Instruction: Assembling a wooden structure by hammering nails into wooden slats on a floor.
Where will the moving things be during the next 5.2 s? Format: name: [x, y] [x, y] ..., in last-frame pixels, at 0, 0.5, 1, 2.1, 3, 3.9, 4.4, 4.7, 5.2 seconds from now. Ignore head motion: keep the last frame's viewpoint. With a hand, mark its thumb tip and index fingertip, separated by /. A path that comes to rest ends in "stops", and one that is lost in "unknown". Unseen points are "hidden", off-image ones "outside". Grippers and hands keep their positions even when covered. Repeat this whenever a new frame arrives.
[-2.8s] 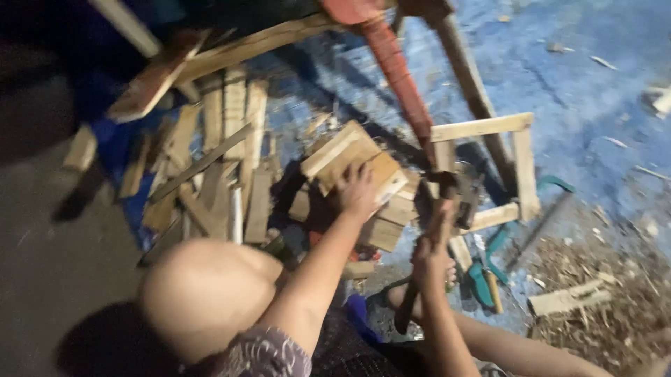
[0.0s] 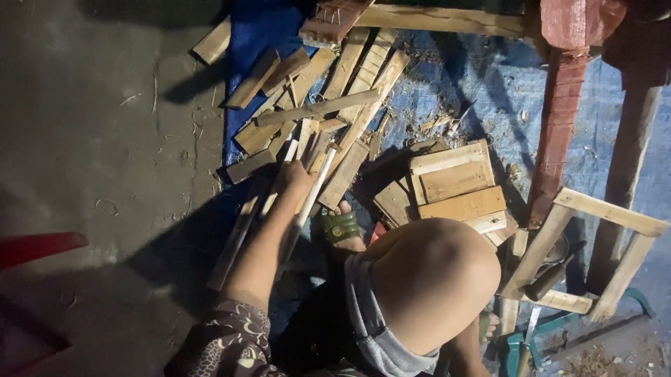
claw hammer with black grip: hidden hidden hidden hidden [499, 331] [499, 331] [499, 331] [499, 331] [486, 353]
narrow grey-brown slat: [317, 154] [317, 154] [334, 170] outside [523, 256] [481, 208] [403, 197] [356, 191] [356, 191]
thin white wooden strip: [316, 187] [290, 168] stops
left hand: [313, 175]/[301, 172] [335, 189]/[327, 174] [333, 159]/[327, 158] [456, 235]/[453, 227] [408, 196]/[421, 161] [420, 199]/[431, 166] [422, 203]/[434, 170] [424, 205]/[436, 171] [412, 149]/[403, 139]

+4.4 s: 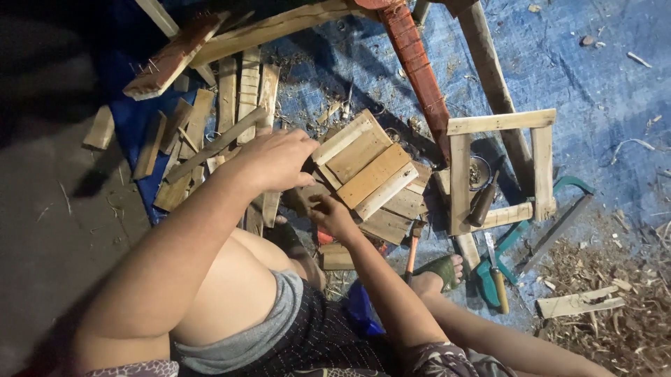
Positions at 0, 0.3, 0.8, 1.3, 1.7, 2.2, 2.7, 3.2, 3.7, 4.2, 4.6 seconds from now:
claw hammer with black grip: [411, 259] [411, 259] [414, 278] [456, 259] [472, 249] [467, 229] [435, 226] [437, 249] [419, 256] [416, 262] [393, 209]
small wooden frame with slats: [363, 164] [363, 164] [363, 164] [371, 170] [383, 158] [399, 145] [392, 152] [401, 151] [394, 146] [391, 140] [391, 135]
wide orange-brown slat: [374, 176] [374, 176] [374, 176] [380, 183] [387, 178] [404, 154] [398, 165] [400, 166] [393, 160] [387, 157] [389, 148]
narrow grey-brown slat: [290, 181] [240, 197] stops
left hand: [311, 180]/[311, 148] [312, 182]/[313, 148] [309, 138]/[300, 134] [352, 163]/[334, 149] [380, 159]/[365, 151] [400, 153]/[392, 150] [386, 155]/[377, 151] [394, 158]/[382, 148] [388, 155]/[384, 151] [389, 147]/[385, 145] [388, 143]/[386, 143]
right hand: [309, 214]/[310, 199] [360, 217]/[361, 203] [398, 288]/[399, 279] [434, 259]/[439, 249] [470, 232]/[456, 241] [523, 204]/[484, 214] [447, 209]/[434, 213] [458, 244]/[441, 246] [402, 257]/[400, 238] [400, 262]/[404, 259] [384, 224]/[392, 226]

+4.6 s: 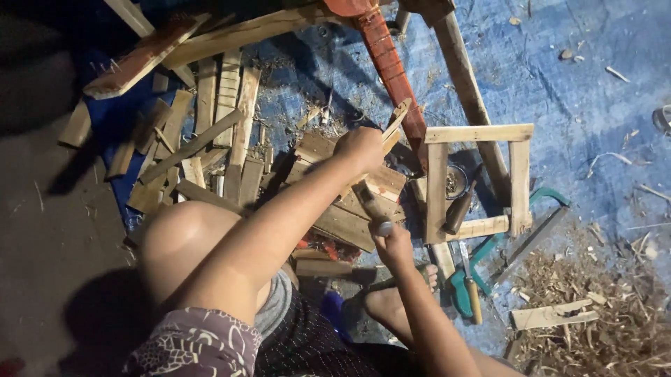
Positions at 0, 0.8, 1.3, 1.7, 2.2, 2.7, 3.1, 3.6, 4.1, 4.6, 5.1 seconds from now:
claw hammer with black grip: [380, 218] [383, 216] [388, 212] [378, 222] [397, 241] [408, 231] [396, 212] [405, 217] [402, 220] [408, 217] [402, 223]
small wooden frame with slats: [380, 143] [376, 140] [376, 138] [381, 150] [419, 171] [355, 145] [361, 160] [369, 166] [363, 171] [370, 167] [371, 170]
wide orange-brown slat: [377, 156] [371, 162] [370, 159] [381, 163] [369, 167] [356, 171] [358, 188] [354, 188] [346, 195] [355, 190] [354, 192]
left hand: [377, 151]/[375, 151] [370, 144]/[370, 141] [372, 143]/[371, 139] [395, 152]/[402, 129] [417, 179]/[414, 189] [351, 146]/[346, 143] [348, 166]/[343, 166] [356, 170]/[356, 175] [351, 171]/[353, 174] [354, 175]/[356, 176] [351, 173]/[353, 179]
right hand: [372, 231]/[380, 234] [375, 234]/[376, 226] [367, 223]/[379, 239] [369, 228]/[372, 230] [399, 251]/[404, 247] [396, 236]/[398, 233] [387, 205]/[389, 212] [392, 219]/[395, 227] [389, 213]/[390, 220] [399, 209]/[398, 221] [389, 215]/[389, 225]

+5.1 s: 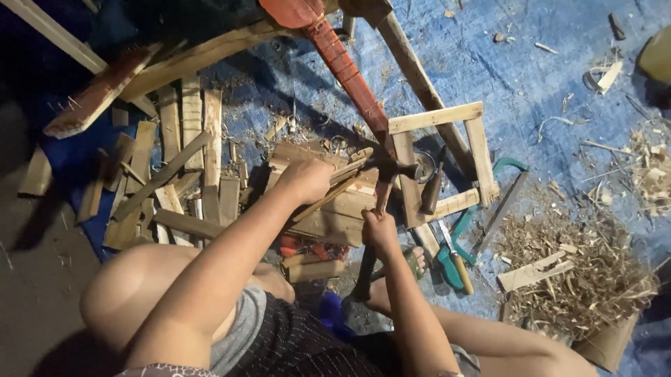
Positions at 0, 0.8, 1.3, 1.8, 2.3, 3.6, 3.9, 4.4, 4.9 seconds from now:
claw hammer with black grip: [377, 220] [370, 218] [381, 221] [379, 223] [402, 214] [374, 214] [373, 214] [367, 218] [378, 203]
small wooden frame with slats: [338, 174] [334, 175] [336, 175] [338, 176] [349, 166] [323, 170] [321, 171] [321, 174] [319, 181]
wide orange-brown slat: [325, 198] [326, 201] [323, 200] [329, 197] [363, 175] [346, 177] [344, 179] [345, 178] [344, 184]
left hand: [318, 181]/[322, 186] [315, 183]/[320, 182] [321, 183]/[323, 187] [321, 184]/[323, 190] [319, 182]/[322, 162] [317, 179]/[309, 176] [318, 178]/[311, 176] [315, 187]/[311, 181] [304, 189]/[303, 187]
right hand: [364, 214]/[366, 224] [356, 217]/[354, 226] [367, 218]/[369, 225] [370, 211]/[374, 224] [393, 203]/[391, 221] [360, 209]/[362, 218] [356, 218]/[356, 217] [354, 208]/[356, 195] [367, 216]/[378, 225]

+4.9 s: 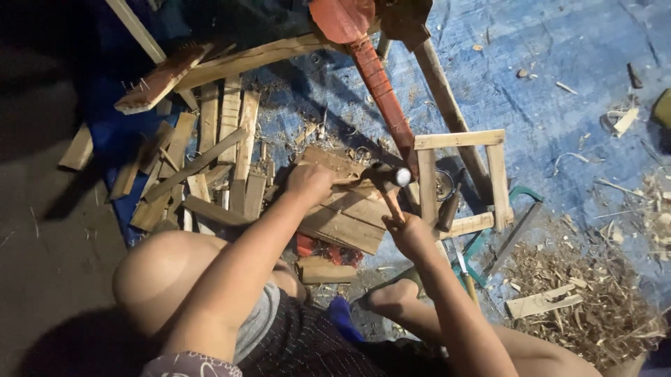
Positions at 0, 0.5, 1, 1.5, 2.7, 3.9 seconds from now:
claw hammer with black grip: [396, 212] [367, 220] [395, 214] [385, 219] [377, 245] [396, 238]
small wooden frame with slats: [341, 183] [346, 172] [349, 174] [353, 172] [352, 168] [343, 178]
wide orange-brown slat: [365, 190] [366, 179] [378, 178] [379, 178] [357, 194] [374, 178]
left hand: [326, 189]/[325, 187] [330, 180]/[329, 179] [340, 187]/[329, 179] [338, 189]/[334, 181] [336, 186]/[339, 177] [365, 168]/[363, 173]
right hand: [384, 223]/[393, 233] [357, 211]/[353, 227] [379, 207]/[378, 226] [380, 206]/[377, 228] [362, 234]/[375, 249] [384, 228]/[387, 244]

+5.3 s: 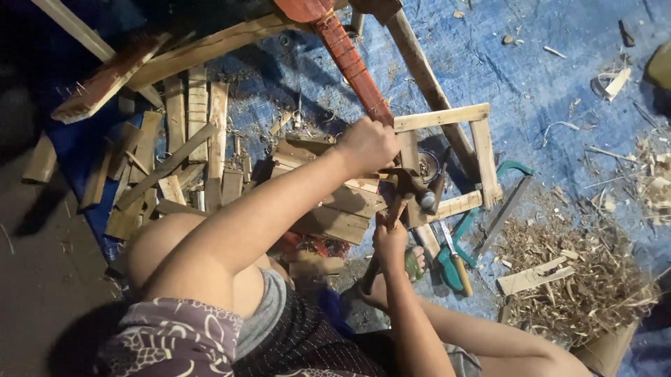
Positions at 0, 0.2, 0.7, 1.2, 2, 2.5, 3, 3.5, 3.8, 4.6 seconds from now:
claw hammer with black grip: [389, 225] [393, 225] [401, 228] [393, 216] [374, 206] [372, 205] [386, 220] [401, 221] [397, 224] [407, 223]
small wooden frame with slats: [341, 168] [339, 168] [335, 180] [339, 173] [335, 159] [328, 157] [295, 122] [314, 165] [309, 162] [309, 162]
wide orange-brown slat: [384, 157] [380, 155] [372, 156] [382, 149] [339, 133] [327, 132] [244, 236] hidden hidden [276, 196]
left hand: [383, 157]/[385, 142] [392, 135]/[381, 133] [371, 124]/[365, 127] [380, 158]/[376, 142] [332, 139]/[327, 130] [317, 138]/[313, 128] [264, 98]/[254, 105] [276, 127]/[267, 134] [250, 199]/[248, 191] [258, 201]/[255, 187]
right hand: [382, 214]/[381, 232] [382, 216]/[383, 231] [385, 233]/[385, 238] [379, 218]/[377, 230] [366, 188]/[373, 212] [361, 186]/[370, 210] [373, 211]/[376, 223] [394, 206]/[395, 219] [388, 208]/[393, 221] [398, 214]/[399, 222]

